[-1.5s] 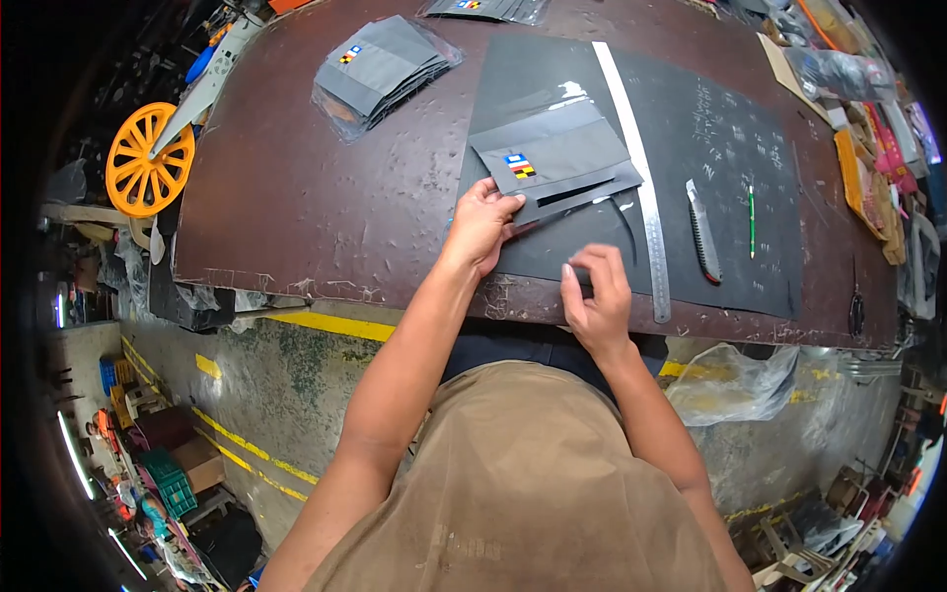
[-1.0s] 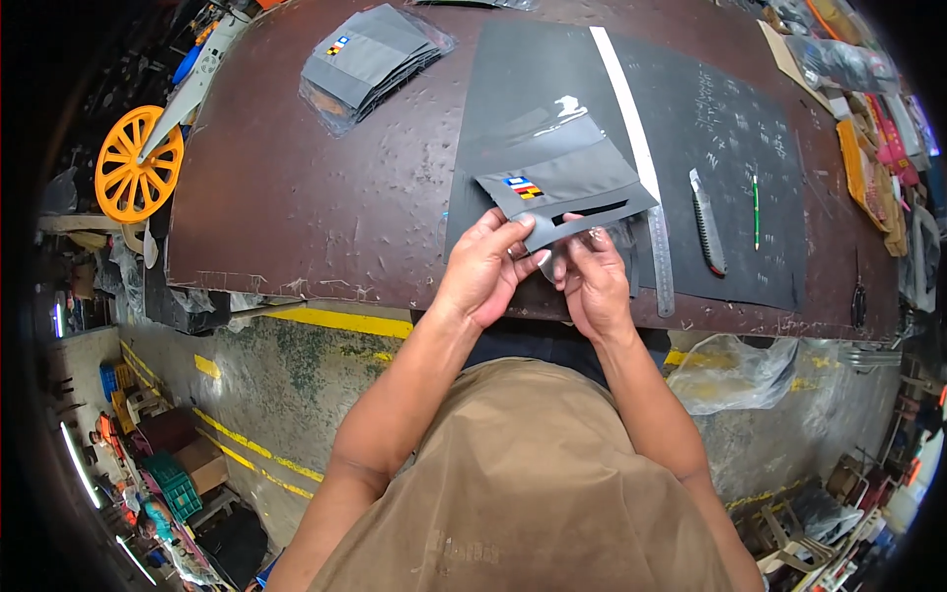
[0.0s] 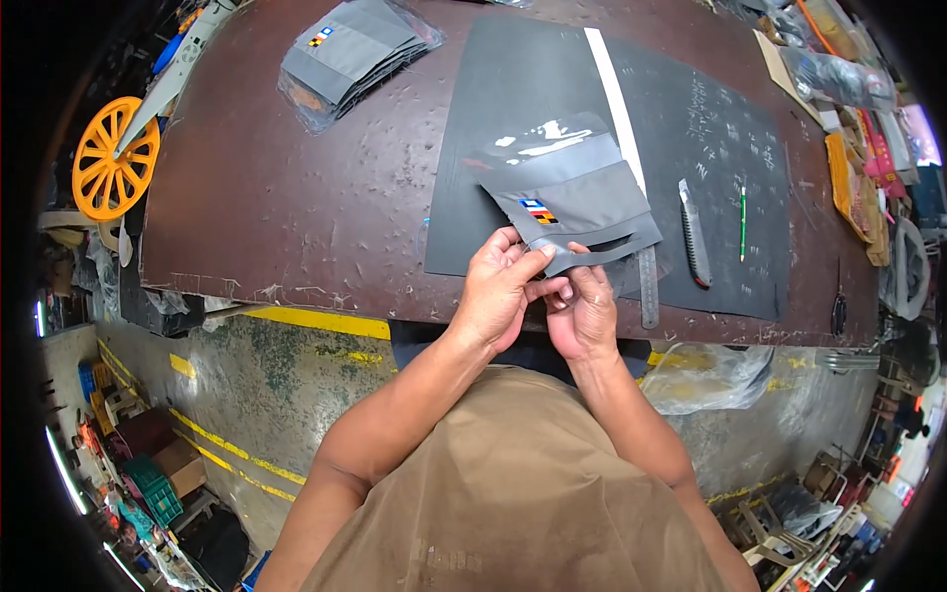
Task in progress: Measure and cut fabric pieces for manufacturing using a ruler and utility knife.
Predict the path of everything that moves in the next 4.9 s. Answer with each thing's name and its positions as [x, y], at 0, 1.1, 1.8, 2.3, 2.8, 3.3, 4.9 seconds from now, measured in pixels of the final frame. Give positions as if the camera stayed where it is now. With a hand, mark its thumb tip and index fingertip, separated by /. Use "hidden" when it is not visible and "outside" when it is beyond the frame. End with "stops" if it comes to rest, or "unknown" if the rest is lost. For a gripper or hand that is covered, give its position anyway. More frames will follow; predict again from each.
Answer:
gray fabric panel with flag logo and clear plastic: [570, 201] [585, 180] [569, 178] [571, 168] stops
left hand: [546, 244]/[541, 230] [542, 221]/[533, 205] [532, 220]/[522, 202] [536, 218]/[526, 201] [538, 223]/[526, 204] [542, 228]/[526, 203] [523, 214]/[499, 174]
right hand: [573, 261]/[569, 242] [566, 304]/[573, 308] [547, 231]/[548, 235] [555, 228]/[563, 227] [568, 233]/[571, 236] [555, 233]/[559, 230] [593, 373]/[590, 361]

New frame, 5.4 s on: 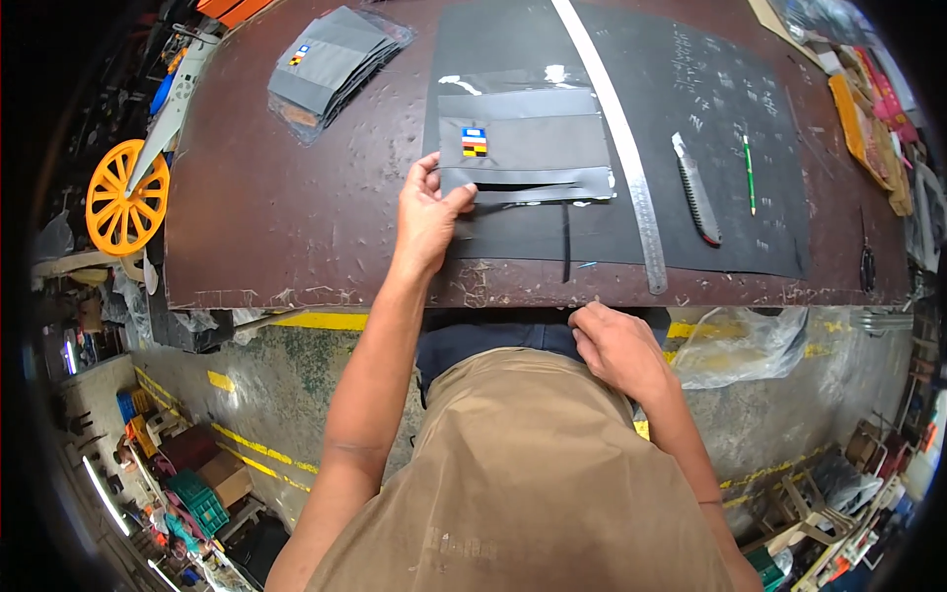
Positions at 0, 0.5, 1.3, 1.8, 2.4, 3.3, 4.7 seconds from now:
gray fabric panel with flag logo and clear plastic: [524, 145] [514, 130] [494, 160] [496, 120] [525, 134] [545, 134] [531, 144]
left hand: [474, 186]/[445, 153] [437, 113]/[448, 101] [542, 254]/[530, 208] [505, 90]/[503, 95] [556, 174]/[557, 155] [584, 168]/[583, 161] [572, 189]/[574, 175]
right hand: [580, 334]/[580, 325] [626, 269]/[638, 255] [640, 282]/[667, 268] [650, 288]/[672, 274] [677, 269]/[686, 253] [672, 238]/[690, 218] [645, 270]/[648, 253]

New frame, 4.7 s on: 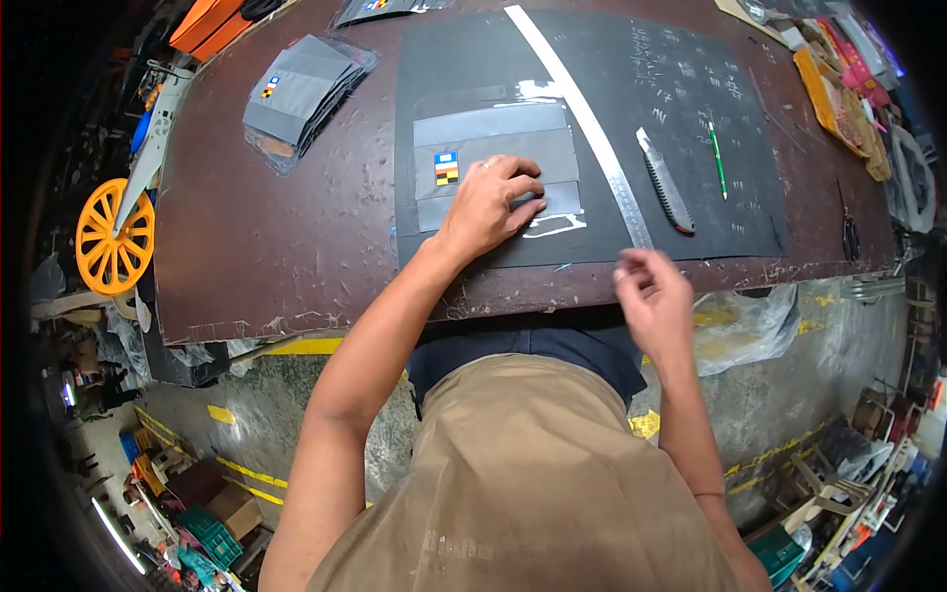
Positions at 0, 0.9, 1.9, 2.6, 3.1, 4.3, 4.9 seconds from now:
gray fabric panel with flag logo and clear plastic: [496, 163] [478, 161] [469, 182] [389, 228] [441, 183] [529, 114] [534, 117]
long steel ruler: [592, 130] [578, 135] [564, 149] [487, 233] [522, 210] [575, 149] [582, 153]
left hand: [539, 203]/[540, 189] [531, 173]/[522, 140] [520, 186]/[507, 153] [440, 240]/[426, 198] [471, 184]/[459, 142] [559, 124]/[551, 94] [564, 128]/[556, 97]
right hand: [618, 275]/[620, 258] [629, 258]/[649, 253] [621, 283]/[638, 279] [606, 445]/[606, 409] [552, 424]/[555, 399] [615, 310]/[611, 300] [617, 314]/[613, 302]

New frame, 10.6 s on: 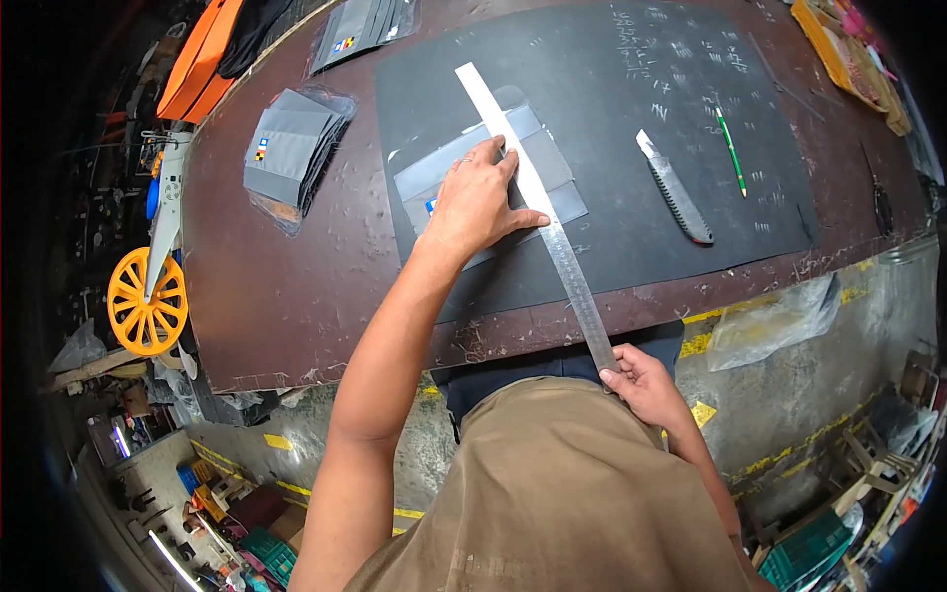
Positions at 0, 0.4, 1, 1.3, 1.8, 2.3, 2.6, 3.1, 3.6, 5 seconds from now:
gray fabric panel with flag logo and clear plastic: [490, 185] [491, 186] [474, 203] [471, 206] [473, 197] [473, 196] [475, 193] [478, 188] [480, 185] [463, 180]
long steel ruler: [545, 216] [545, 213] [532, 230] [527, 231] [525, 217] [524, 217] [524, 213] [525, 208] [525, 203] [509, 195]
utility knife: [676, 189] [676, 189] [676, 189] [667, 193] [612, 248] [604, 259] [605, 258] [593, 259] [588, 252] [573, 244]
left hand: [543, 223]/[509, 154] [542, 222]/[509, 155] [528, 236]/[497, 167] [524, 235]/[494, 168] [525, 227]/[498, 163] [524, 224]/[497, 163] unknown
right hand: [602, 372]/[599, 365] [601, 371]/[598, 363] [659, 246]/[680, 224] [639, 213]/[656, 196] [578, 234]/[573, 221] [572, 261]/[574, 230] [573, 260]/[575, 229] [570, 256]/[567, 215] [561, 240]/[559, 205] [545, 236]/[541, 198]

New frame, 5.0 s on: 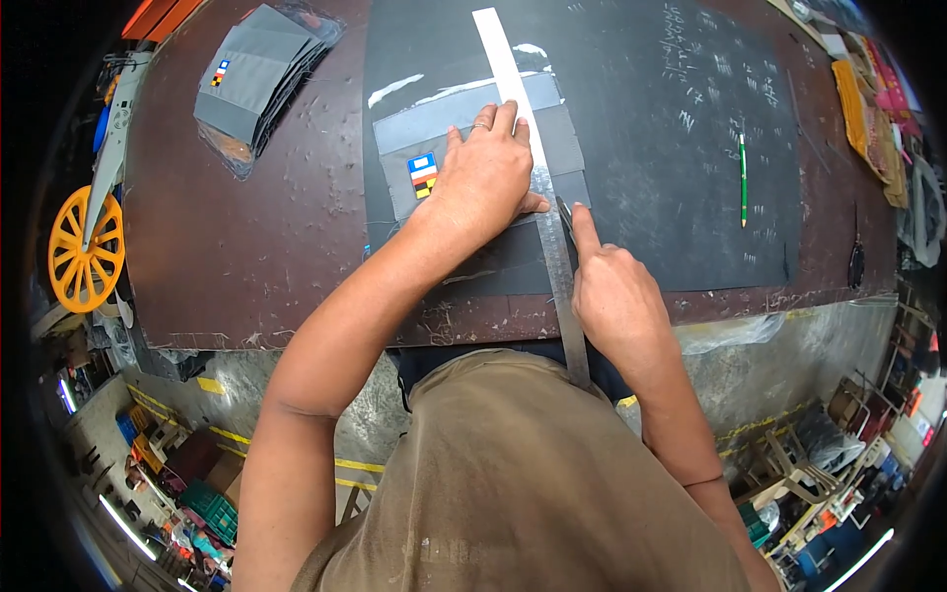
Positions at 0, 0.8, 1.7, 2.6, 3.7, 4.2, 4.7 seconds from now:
gray fabric panel with flag logo and clear plastic: [479, 155] [480, 216] [506, 210] [525, 197] [529, 187] [519, 182] [518, 180]
long steel ruler: [543, 192] [565, 272] [583, 269] [587, 243] [590, 231] [580, 224] [580, 222]
utility knife: [573, 237] [714, 357] [752, 293] [635, 175] [627, 166] [616, 160] [610, 156]
left hand: [539, 206]/[522, 123] [555, 280]/[528, 174] [573, 276]/[553, 172] [579, 251]/[571, 156] [582, 241]/[578, 150] [572, 233]/[569, 147] [573, 232]/[571, 145]
right hand: [592, 270]/[591, 211] [719, 389]/[734, 352] [746, 272]/[766, 246] [673, 105]/[602, 93] [659, 98]/[595, 90] [638, 89]/[580, 84] [631, 85]/[576, 84]

